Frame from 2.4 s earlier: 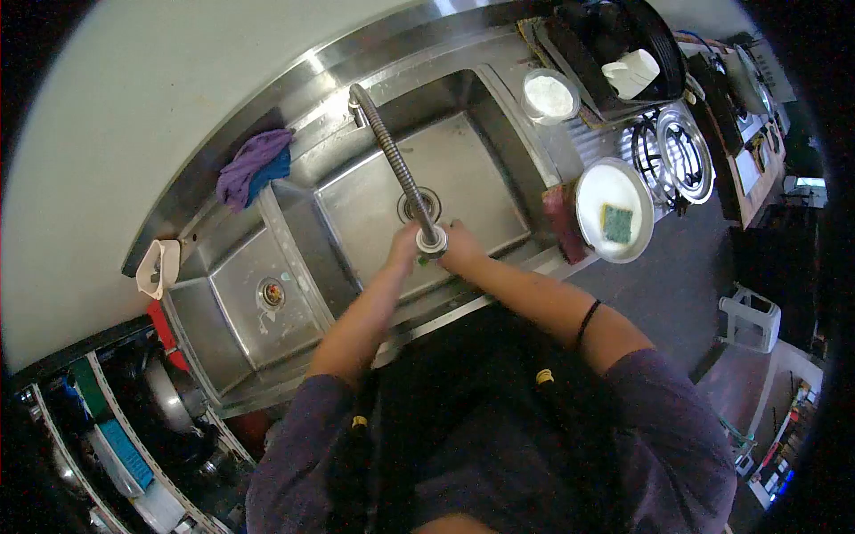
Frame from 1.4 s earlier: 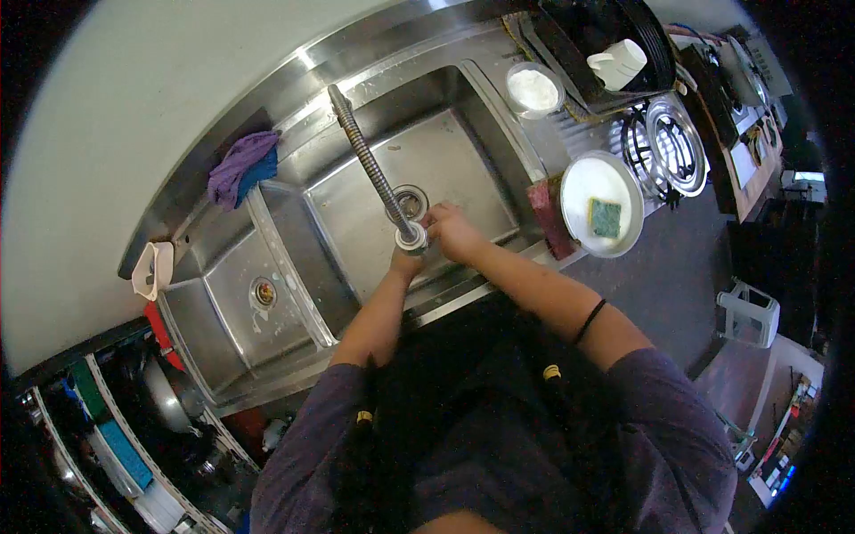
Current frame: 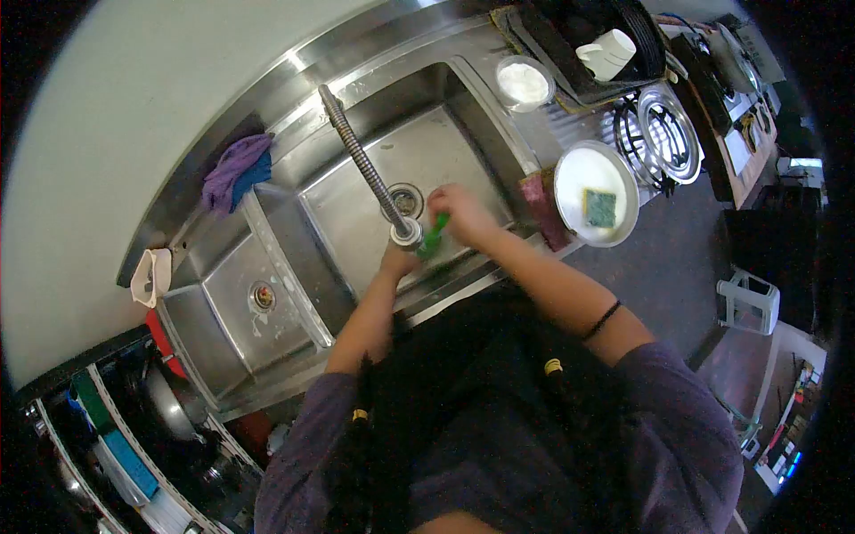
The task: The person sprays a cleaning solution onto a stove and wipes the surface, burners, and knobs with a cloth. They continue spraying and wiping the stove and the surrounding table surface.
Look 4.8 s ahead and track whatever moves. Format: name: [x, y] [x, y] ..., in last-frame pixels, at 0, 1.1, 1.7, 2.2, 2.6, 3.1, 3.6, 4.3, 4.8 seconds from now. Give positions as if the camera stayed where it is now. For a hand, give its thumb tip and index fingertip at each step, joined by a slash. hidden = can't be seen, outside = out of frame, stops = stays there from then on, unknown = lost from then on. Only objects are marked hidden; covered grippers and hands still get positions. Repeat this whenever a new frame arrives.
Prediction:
green and clear spray trigger head: [440, 222] [495, 221] [492, 220] [492, 216] [497, 222] [491, 229] [487, 226] [468, 238] hidden
right hand: [450, 215]/[435, 213] [505, 225]/[500, 215] [502, 223]/[498, 212] [502, 220]/[496, 209] [510, 229]/[503, 217] [507, 233]/[499, 225] [503, 232]/[493, 222] [481, 238]/[472, 229] [473, 244]/[464, 233]

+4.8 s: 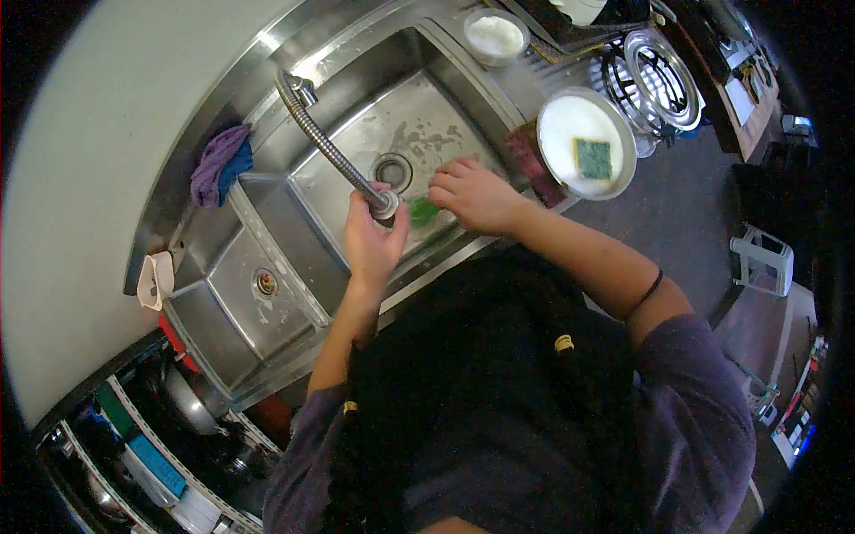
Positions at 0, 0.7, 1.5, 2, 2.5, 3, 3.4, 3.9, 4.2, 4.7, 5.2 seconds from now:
green spray bottle: [421, 211] [389, 227] [411, 215] [413, 212] [413, 210] [407, 214] [413, 211] [418, 209] [397, 212] stops
green and clear spray trigger head: hidden hidden hidden [407, 214] [387, 202] [386, 218] [400, 211] [389, 200] [401, 197] [397, 212] [394, 208]
flexible metal faucet: [321, 140] [331, 65] stops
left hand: [404, 204]/[383, 188] [365, 205]/[347, 186] [424, 225]/[415, 202] [423, 220]/[412, 197] [423, 221]/[410, 201] [418, 225]/[407, 201] [424, 221]/[410, 197] [430, 222]/[420, 196] [409, 220]/[389, 195] [407, 223]/[393, 201] [410, 221]/[395, 201]
right hand: [451, 206]/[440, 196] [392, 223]/[387, 215] [397, 210]/[371, 209] [396, 195]/[384, 178] [392, 218]/[409, 200] [389, 210]/[373, 201] [389, 200]/[380, 192] [390, 223]/[414, 206] [397, 204]/[425, 201] [402, 210]/[395, 193] [400, 202]/[378, 198]

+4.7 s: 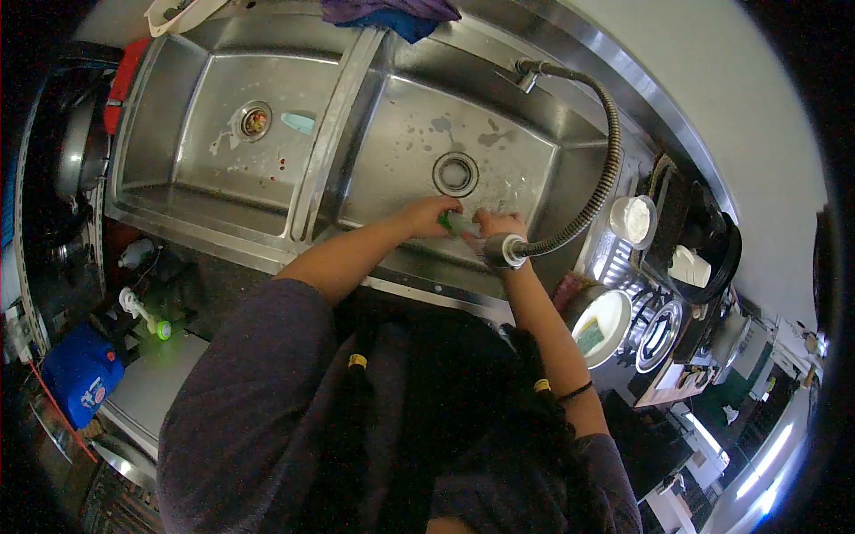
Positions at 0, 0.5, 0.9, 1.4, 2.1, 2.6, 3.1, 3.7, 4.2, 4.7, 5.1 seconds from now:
green and clear spray trigger head: [465, 231] [471, 230] [471, 230] [466, 226] [463, 235] [462, 235] [464, 237] [457, 238] [457, 238] [460, 235] [471, 213]
right hand: [471, 236]/[480, 218] [480, 232]/[470, 208] [473, 235]/[462, 206] [475, 216]/[472, 204] [463, 235]/[465, 217] [462, 238]/[462, 220] [462, 236]/[466, 217] [458, 231]/[465, 215] [457, 231]/[458, 218] [454, 232]/[457, 215] [453, 227]/[467, 215]

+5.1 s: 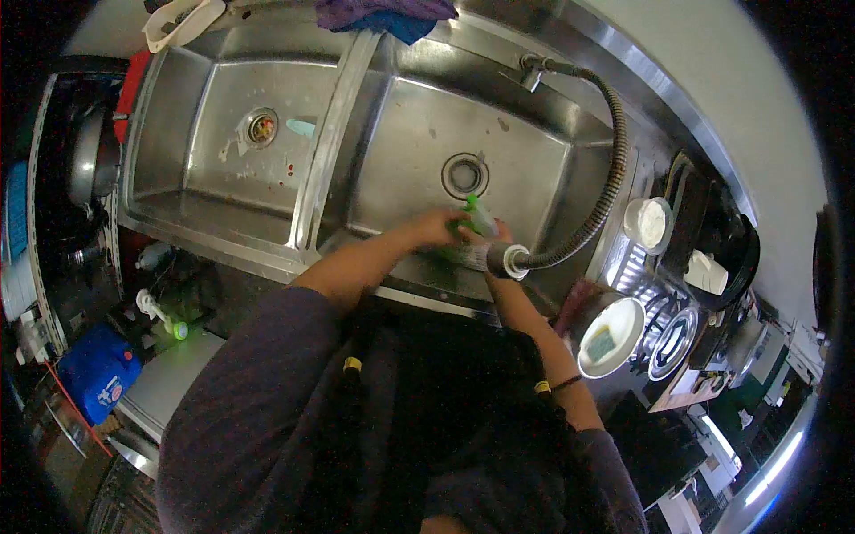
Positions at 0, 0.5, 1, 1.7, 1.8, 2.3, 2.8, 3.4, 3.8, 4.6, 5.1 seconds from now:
green spray bottle: [456, 238] [467, 241] [466, 246] [495, 224] [462, 244] [426, 227] [466, 248] [492, 261] [501, 260] [555, 311] [526, 496]
green and clear spray trigger head: [480, 216] [508, 195] [518, 197] [522, 210] [523, 211] [505, 202] [520, 214] [535, 227] [546, 234] [602, 296] [537, 519]
left hand: [458, 247]/[465, 219] [480, 242]/[493, 199] [483, 246]/[492, 214] [445, 199]/[444, 202] [416, 192]/[422, 203] [405, 203]/[422, 212] [491, 148]/[490, 148] [536, 102]/[544, 100] [538, 99]/[534, 95] [470, 81]/[522, 55] [619, 453]/[625, 456]
right hand: [461, 231]/[475, 219] [477, 212]/[484, 198] [490, 202]/[488, 197] [536, 213]/[523, 212] [515, 216]/[503, 218] [472, 198]/[466, 201] [490, 227]/[497, 224] [509, 224]/[535, 216] [519, 231]/[542, 223] [579, 308]/[611, 289] [533, 514]/[536, 508]

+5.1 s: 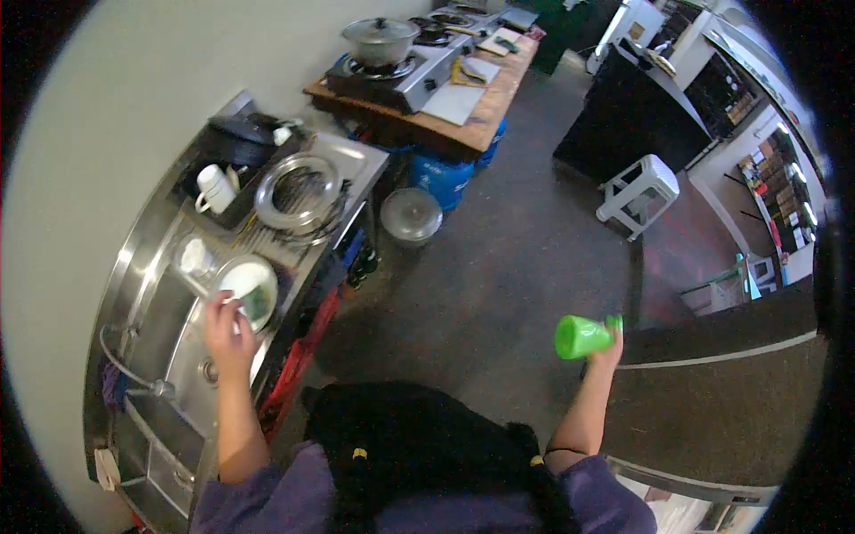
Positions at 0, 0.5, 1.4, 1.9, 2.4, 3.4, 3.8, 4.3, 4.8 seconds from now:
green spray bottle: [583, 336] [607, 353] [584, 134] [554, 56] [501, 45] [486, 51] stops
green and clear spray trigger head: [615, 324] [618, 266] [616, 210] [562, 41] [496, 36] [490, 30] stops
left hand: [235, 316]/[237, 305] [426, 166]/[433, 158] [575, 123]/[571, 120] [560, 64]/[549, 50] [507, 43]/[497, 39] [493, 39]/[490, 41] [484, 40]/[484, 40] stops
right hand: [616, 324]/[609, 318] [618, 361]/[618, 359] [614, 226]/[614, 225] [558, 48]/[557, 43] [525, 39]/[516, 33] [530, 35]/[527, 37] [507, 27]/[503, 30] stops

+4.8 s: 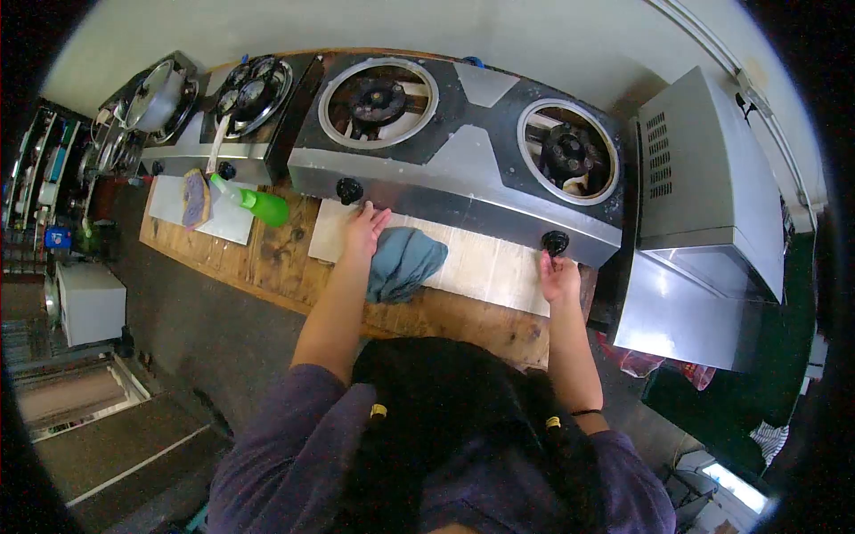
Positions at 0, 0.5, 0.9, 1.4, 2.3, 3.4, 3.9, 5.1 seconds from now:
blue-gray cleaning cloth: [403, 263] [403, 263] [403, 263] [396, 266] [421, 285] [430, 273] [425, 265] [443, 231]
left hand: [369, 203]/[371, 208] [369, 199]/[372, 204] [372, 199]/[375, 203] [377, 232]/[378, 221] [333, 269]/[343, 262] [333, 232]/[333, 212] [318, 211]/[319, 186] [298, 189]/[302, 180]
right hand: [557, 258]/[554, 256] [557, 257]/[550, 253] [538, 270]/[534, 264] [417, 262]/[427, 248] [508, 321]/[503, 321] [554, 298]/[573, 275] [544, 315]/[546, 273] [600, 275]/[609, 267]

